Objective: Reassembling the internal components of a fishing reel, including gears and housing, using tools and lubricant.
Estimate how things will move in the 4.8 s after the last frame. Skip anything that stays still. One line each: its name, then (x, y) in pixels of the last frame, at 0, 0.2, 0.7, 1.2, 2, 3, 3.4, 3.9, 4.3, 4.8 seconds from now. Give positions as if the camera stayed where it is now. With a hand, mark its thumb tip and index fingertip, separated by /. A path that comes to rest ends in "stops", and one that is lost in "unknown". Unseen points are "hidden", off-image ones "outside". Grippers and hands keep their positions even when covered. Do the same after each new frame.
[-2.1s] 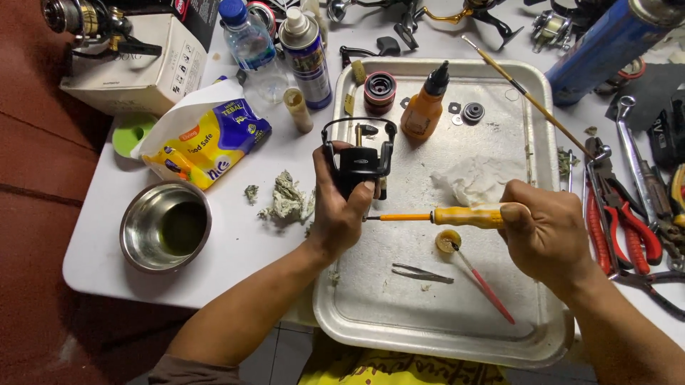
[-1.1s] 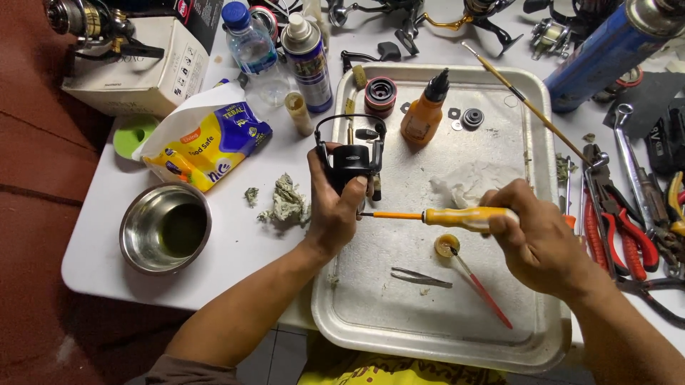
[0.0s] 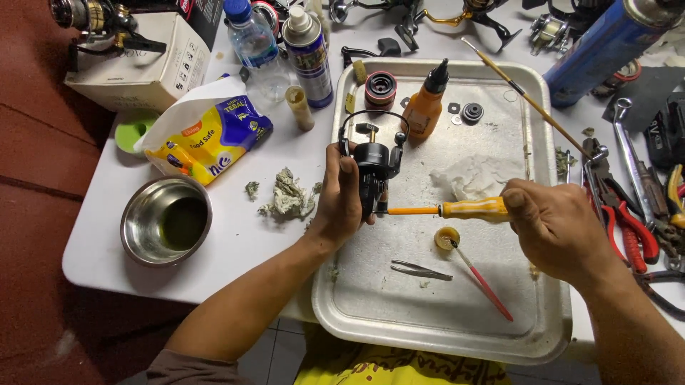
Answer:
right hand: (512, 198)/(518, 231) (504, 206)/(504, 189) (508, 204)/(511, 230) (532, 213)/(501, 187) (512, 211)/(505, 190) (512, 210)/(490, 210) (513, 215)/(504, 190) (507, 215)/(509, 198) (506, 222)/(508, 203) (511, 220)/(519, 235)

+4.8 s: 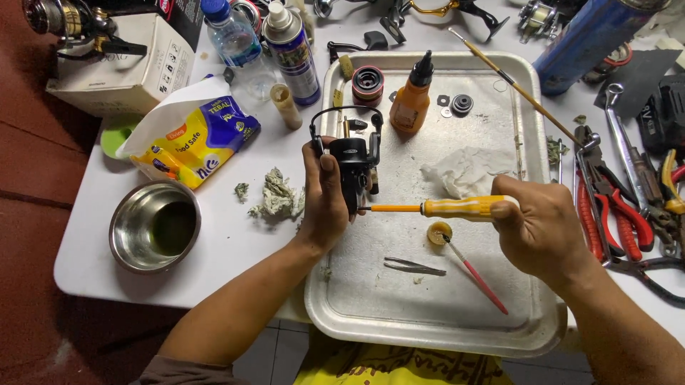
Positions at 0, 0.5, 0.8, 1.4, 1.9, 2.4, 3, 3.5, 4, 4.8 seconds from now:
black spinning fishing reel: (349, 160) (349, 159) (348, 159) (348, 160) (344, 158) (347, 161) (344, 158) (294, 124) (331, 155) (354, 175)
yellow and orange screwdriver: (440, 209) (441, 206) (440, 201) (439, 208) (435, 207) (438, 208) (435, 207) (405, 171) (412, 219) (442, 214)
left hand: (329, 159)/(340, 147) (318, 167)/(339, 148) (316, 164)/(340, 149) (318, 166)/(339, 150) (312, 161)/(336, 148) (316, 166)/(340, 151) (312, 160)/(336, 147) (279, 115)/(279, 104) (303, 148)/(320, 135) (327, 167)/(343, 154)
right hand: (498, 213)/(508, 227) (497, 213)/(501, 183) (499, 206)/(490, 182) (498, 208)/(509, 226) (481, 219)/(492, 188) (496, 202)/(497, 228) (485, 216)/(496, 195) (418, 183)/(429, 143) (414, 231)/(423, 213) (440, 230)/(443, 210)

